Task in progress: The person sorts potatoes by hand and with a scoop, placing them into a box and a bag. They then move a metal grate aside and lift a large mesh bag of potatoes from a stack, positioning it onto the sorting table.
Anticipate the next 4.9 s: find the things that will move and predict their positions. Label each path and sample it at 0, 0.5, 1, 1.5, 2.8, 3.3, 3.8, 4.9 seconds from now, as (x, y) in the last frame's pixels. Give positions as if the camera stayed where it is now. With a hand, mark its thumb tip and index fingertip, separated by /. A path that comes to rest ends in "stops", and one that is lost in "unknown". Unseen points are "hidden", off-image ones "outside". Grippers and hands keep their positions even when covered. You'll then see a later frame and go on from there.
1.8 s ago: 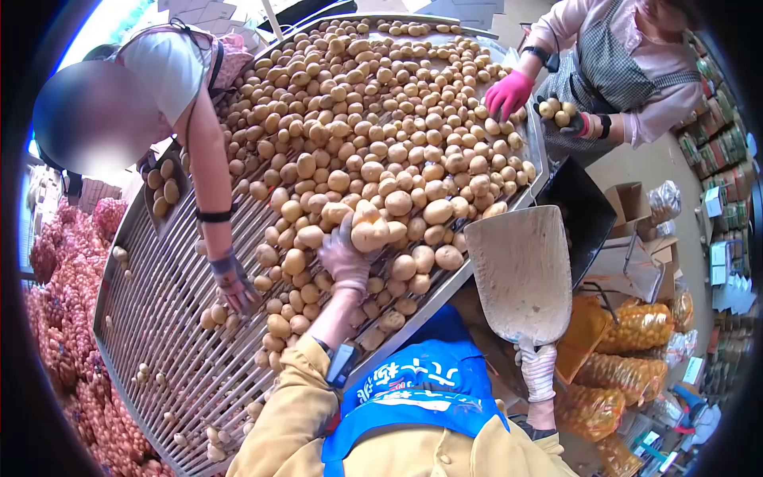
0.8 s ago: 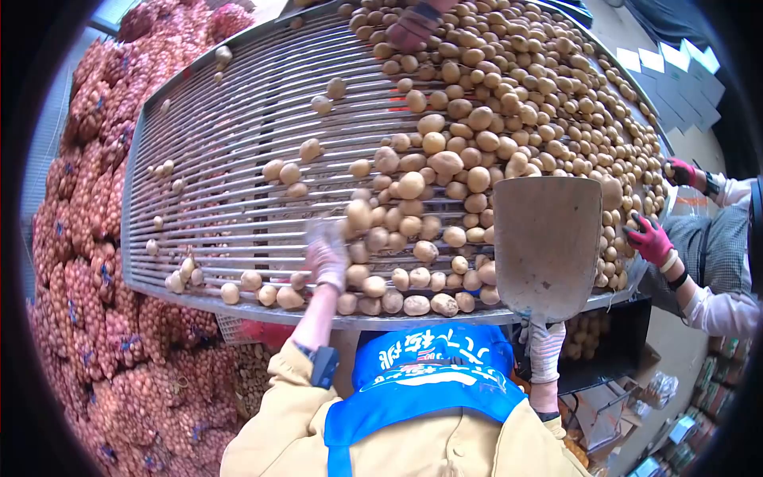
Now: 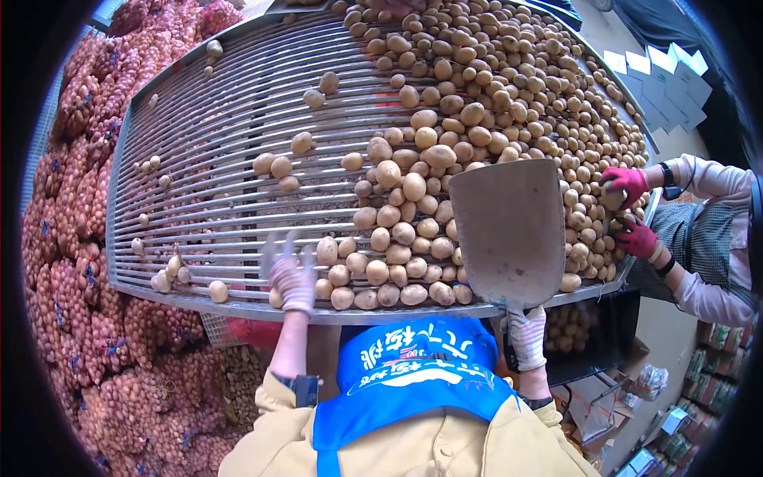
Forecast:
metal hand scoop: (509, 234) (502, 242) (476, 246) (484, 246) (469, 200) (391, 183) (393, 209) (455, 234)
left hand: (312, 248)/(294, 232) (424, 235)/(427, 211) (398, 303)/(387, 285) (379, 305)/(368, 292) (470, 281)/(476, 285) (391, 254)/(397, 249) (397, 273)/(404, 274) (430, 284)/(432, 279)
right hand: (508, 297)/(512, 300) (509, 305)/(511, 305) (487, 310)/(491, 306) (494, 309)/(493, 314) (491, 277)/(482, 278) (491, 226)/(497, 206) (557, 186)/(565, 172) (549, 169)/(555, 156)

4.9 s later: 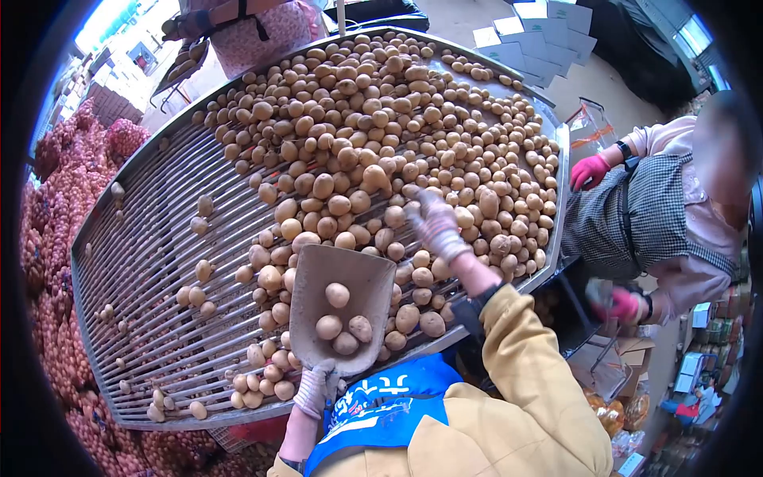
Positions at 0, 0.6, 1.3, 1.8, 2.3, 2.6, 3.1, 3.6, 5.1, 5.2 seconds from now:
metal hand scoop: (341, 310) (350, 301) (335, 313) (346, 306) (336, 315) (345, 311) (270, 363) (245, 371) (255, 328) (262, 324)
left hand: (334, 363)/(337, 357) (340, 354)/(342, 347) (332, 362)/(331, 350) (338, 358)/(338, 350) (328, 365)/(327, 354) (333, 360)/(334, 354) (282, 413)/(290, 405) (268, 417)/(277, 411) (254, 387)/(260, 385) (222, 389)/(213, 387)
right hand: (407, 208)/(411, 190) (402, 205)/(409, 201) (427, 195)/(434, 176) (420, 190)/(435, 174) (431, 218)/(430, 195) (399, 272)/(395, 218) (318, 307)/(299, 281) (348, 249)/(345, 239) (292, 368)/(291, 350) (294, 366)/(290, 348)

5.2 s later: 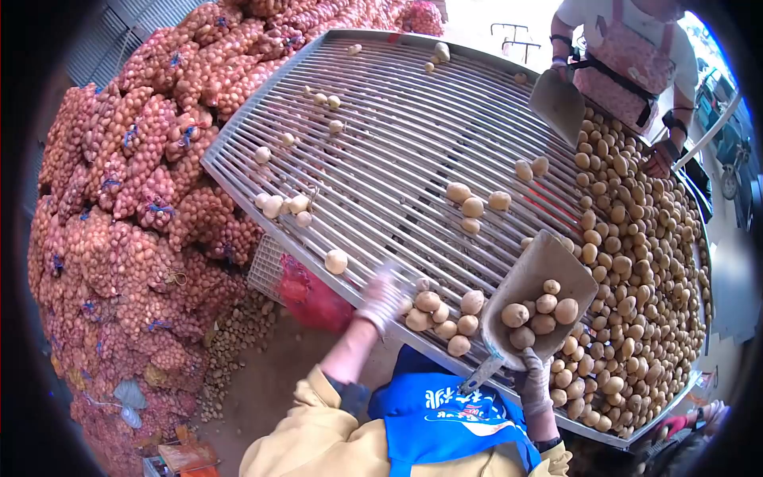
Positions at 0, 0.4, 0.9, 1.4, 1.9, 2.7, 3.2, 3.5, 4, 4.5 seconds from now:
metal hand scoop: (539, 301) (517, 282) (527, 292) (535, 293) (537, 342) (535, 354) (531, 350) (537, 352) (535, 392) (512, 405)
left hand: (416, 289)/(404, 277) (333, 233)/(326, 233) (287, 198)/(275, 199) (366, 232)/(359, 223) (432, 272)/(418, 257) (453, 302)/(468, 277) (467, 283)/(464, 279) (465, 277)/(461, 273) (438, 341)/(455, 325) (503, 390)/(534, 381)
right hand: (528, 351)/(530, 335) (504, 333)/(507, 321) (502, 337)/(512, 323) (519, 340)/(525, 325) (541, 385)/(543, 372) (541, 395)/(542, 383) (522, 398)/(509, 404) (522, 400)/(506, 410) (499, 430)/(481, 434) (477, 436)/(455, 438)

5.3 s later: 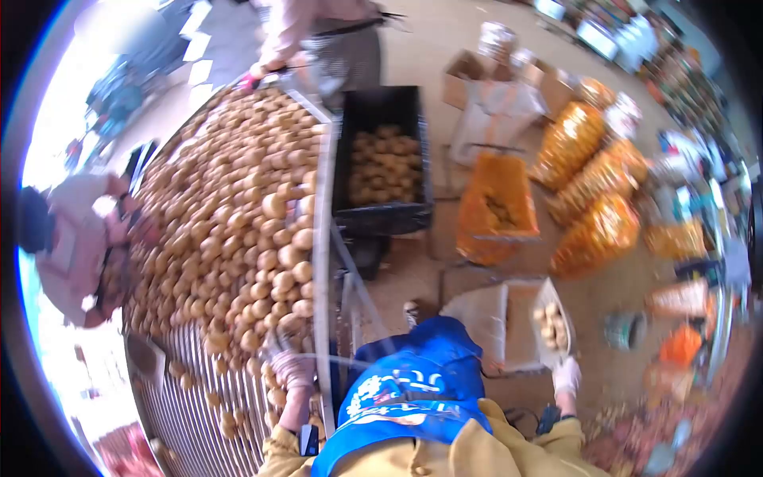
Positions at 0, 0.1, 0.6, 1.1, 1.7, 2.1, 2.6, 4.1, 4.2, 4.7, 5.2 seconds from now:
metal hand scoop: (552, 323) (554, 324) (299, 303) outside (285, 417) (189, 312) outside (214, 358) (210, 360) (204, 261) (185, 286)
large smooth pinkish potato: hidden hidden hidden hidden hidden hidden hidden hidden hidden (227, 262) (211, 220)
left hand: (306, 341)/(277, 328) (307, 342)/(278, 328) (344, 378)/(343, 357) outside (294, 445)/(302, 445) (219, 347)/(219, 347) outside (245, 361)/(261, 363) (242, 353)/(256, 352) (242, 289)/(241, 294) (223, 306)/(230, 313)
right hand: (556, 361)/(567, 355) (560, 358)/(580, 343) (377, 345)/(383, 340) (295, 390)/(280, 373) (295, 324)/(288, 312) (285, 302)/(278, 293) (275, 318)/(275, 306) (282, 296)/(271, 287) (275, 278)/(264, 269) (240, 238)/(227, 219) (208, 210)/(208, 229)

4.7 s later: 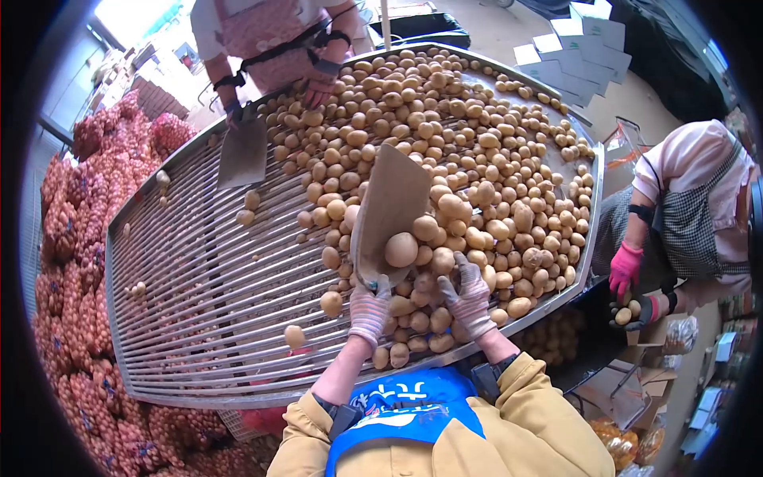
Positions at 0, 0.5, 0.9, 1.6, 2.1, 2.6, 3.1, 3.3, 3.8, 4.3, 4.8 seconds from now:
metal hand scoop: (389, 217) (351, 219) (330, 276) (310, 302) (286, 318) (292, 310) (290, 320) (269, 322) (277, 315) (286, 318) (307, 320)
large smooth pinkish potato: (402, 249) (448, 249) (454, 262) (397, 299) (338, 325) (353, 310) (289, 335) (267, 336) (277, 330) (285, 331) (298, 333)
left hand: (382, 285)/(376, 281) (356, 289)/(352, 295) (335, 326)/(342, 341) (316, 355)/(323, 361) (299, 365)/(307, 368) (301, 356)/(308, 364) (300, 369)/(305, 372) (284, 365)/(290, 371) (290, 358)/(295, 362) (295, 359)/(300, 362) (299, 364)/(304, 367)
right hand: (440, 280)/(455, 255) (460, 246)/(434, 240) (480, 247)/(441, 254) (382, 319)/(400, 279) (325, 339)/(341, 311) (366, 294)/(347, 315) (384, 315)/(391, 297) (331, 334)/(324, 312) (379, 293)/(376, 290) (398, 260)/(391, 251) (376, 250)/(372, 242)

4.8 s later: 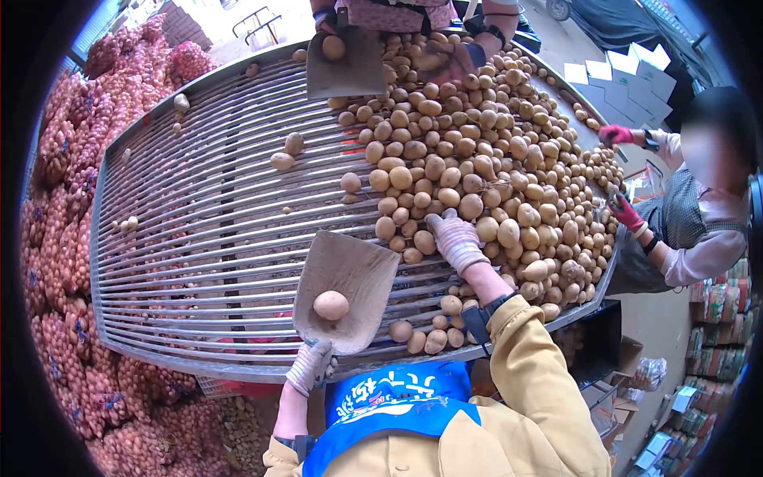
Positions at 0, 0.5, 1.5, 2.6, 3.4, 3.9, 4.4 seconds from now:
metal hand scoop: (345, 292) (350, 296) (360, 291) (370, 289) (359, 290) (363, 294) (365, 293)
large smooth pinkish potato: (331, 305) (334, 306) (348, 303) (360, 306) (349, 305) stops
left hand: (329, 341)/(332, 345) (332, 345)/(334, 345) (346, 341)/(347, 344) (354, 340)/(356, 347) (344, 340)/(345, 349) (345, 342)/(345, 345) (347, 340)/(347, 343)
right hand: (438, 229)/(433, 220) (387, 249)/(377, 228) (455, 151)/(456, 138) (460, 249)/(451, 233) (478, 292)/(477, 270) (472, 289)/(470, 271) (471, 307)/(472, 297)

